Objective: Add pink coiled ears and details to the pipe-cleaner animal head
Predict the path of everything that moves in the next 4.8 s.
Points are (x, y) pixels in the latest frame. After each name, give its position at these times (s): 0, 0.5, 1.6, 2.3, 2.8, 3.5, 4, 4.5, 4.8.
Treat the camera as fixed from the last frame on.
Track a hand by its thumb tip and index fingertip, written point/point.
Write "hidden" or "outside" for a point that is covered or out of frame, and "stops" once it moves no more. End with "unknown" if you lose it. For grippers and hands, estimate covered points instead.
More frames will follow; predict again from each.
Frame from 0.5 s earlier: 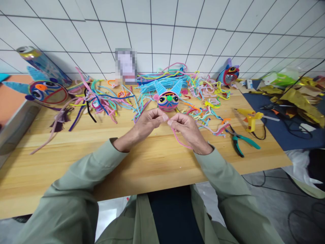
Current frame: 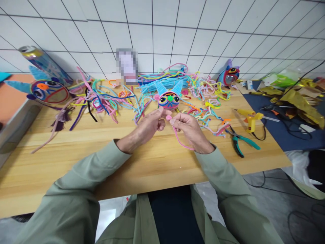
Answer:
left hand: (168, 111)/(168, 118) (173, 122)/(165, 123) (171, 123)/(165, 123) (171, 114)/(169, 120) (171, 118)/(166, 121) (169, 115)/(167, 117) (171, 117)/(167, 122) (169, 112)/(167, 118) (170, 122)/(166, 123)

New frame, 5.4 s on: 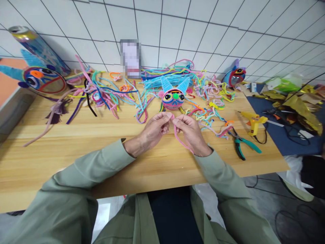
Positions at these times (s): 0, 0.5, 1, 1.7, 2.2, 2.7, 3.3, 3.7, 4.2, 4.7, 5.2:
pink coiled pipe cleaner: (175, 132) (178, 133) (173, 133) (171, 134) (178, 133) (176, 132) (180, 133) (178, 132) (178, 131) (174, 121) (175, 130)
left hand: (174, 113)/(171, 118) (176, 119)/(170, 121) (176, 114)/(169, 122) (174, 114)/(170, 123) (175, 121)/(172, 123) (176, 116)/(171, 121) (177, 120)/(173, 122) (173, 116)/(170, 120) (175, 116)/(171, 122) (172, 118)/(171, 121) (175, 117)/(171, 121)

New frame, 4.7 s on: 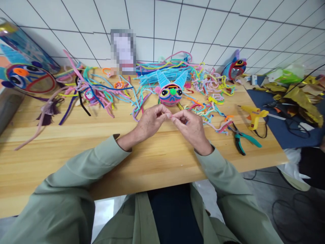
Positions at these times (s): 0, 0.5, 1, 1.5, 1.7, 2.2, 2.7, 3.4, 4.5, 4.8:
pink coiled pipe cleaner: (172, 118) (173, 128) (173, 119) (174, 125) (174, 126) (177, 121) (174, 128) (180, 129) stops
left hand: (170, 115)/(169, 118) (173, 113)/(168, 118) (173, 117)/(170, 119) (171, 111)/(167, 116) (170, 112)/(166, 117) (177, 117)/(173, 120) (172, 112)/(167, 117) (174, 115)/(171, 118) (174, 114)/(169, 120) (175, 118)/(172, 120)

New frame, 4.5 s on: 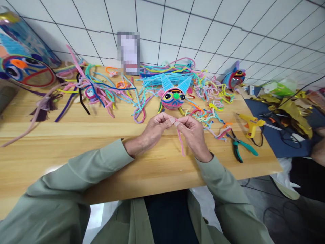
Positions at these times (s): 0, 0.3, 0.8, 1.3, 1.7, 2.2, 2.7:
pink coiled pipe cleaner: (179, 134) (181, 133) (176, 122) (181, 134) (174, 121) (178, 124) (179, 131)

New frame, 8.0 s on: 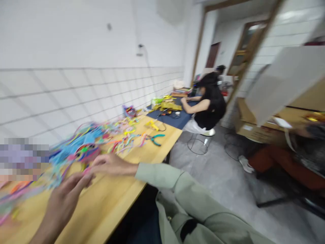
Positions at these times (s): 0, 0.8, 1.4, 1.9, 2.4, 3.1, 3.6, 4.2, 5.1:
pink coiled pipe cleaner: (87, 171) (92, 171) (93, 170) (90, 158) (91, 155) (90, 164) (88, 165) (90, 164) (94, 166)
left hand: (93, 173)/(91, 183) (89, 167)/(92, 175) (91, 167)/(93, 175) (84, 161)/(91, 166) (89, 164)/(94, 169) (88, 165)/(90, 167) (84, 162)/(88, 167) (87, 162)/(89, 167) (92, 164)/(94, 168)
right hand: (85, 172)/(93, 170) (89, 170)/(99, 169) (95, 167)/(99, 168) (91, 157)/(95, 159) (91, 155)/(96, 155) (93, 163)/(93, 165) (87, 166)/(93, 165) (89, 165)/(95, 166) (93, 166)/(97, 167)

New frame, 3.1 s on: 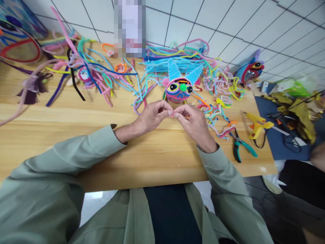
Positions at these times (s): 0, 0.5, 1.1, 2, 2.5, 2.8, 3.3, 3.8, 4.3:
pink coiled pipe cleaner: (173, 113) (173, 113) (174, 113) (174, 117) (174, 117) (176, 116) (178, 117) (175, 117) (181, 128)
left hand: (172, 112)/(171, 114) (177, 111)/(170, 114) (176, 111)/(171, 114) (175, 116)/(172, 119) (176, 114)/(171, 118) (178, 113)/(174, 116) (177, 116)/(177, 120) (173, 115)/(174, 119) (183, 128)/(177, 129)
right hand: (175, 113)/(174, 115) (172, 113)/(174, 116) (172, 113)/(174, 117) (173, 117)/(174, 119) (175, 115)/(174, 119) (175, 114)/(175, 117) (180, 117)/(179, 121) (175, 115)/(175, 119) (184, 124)/(180, 126)

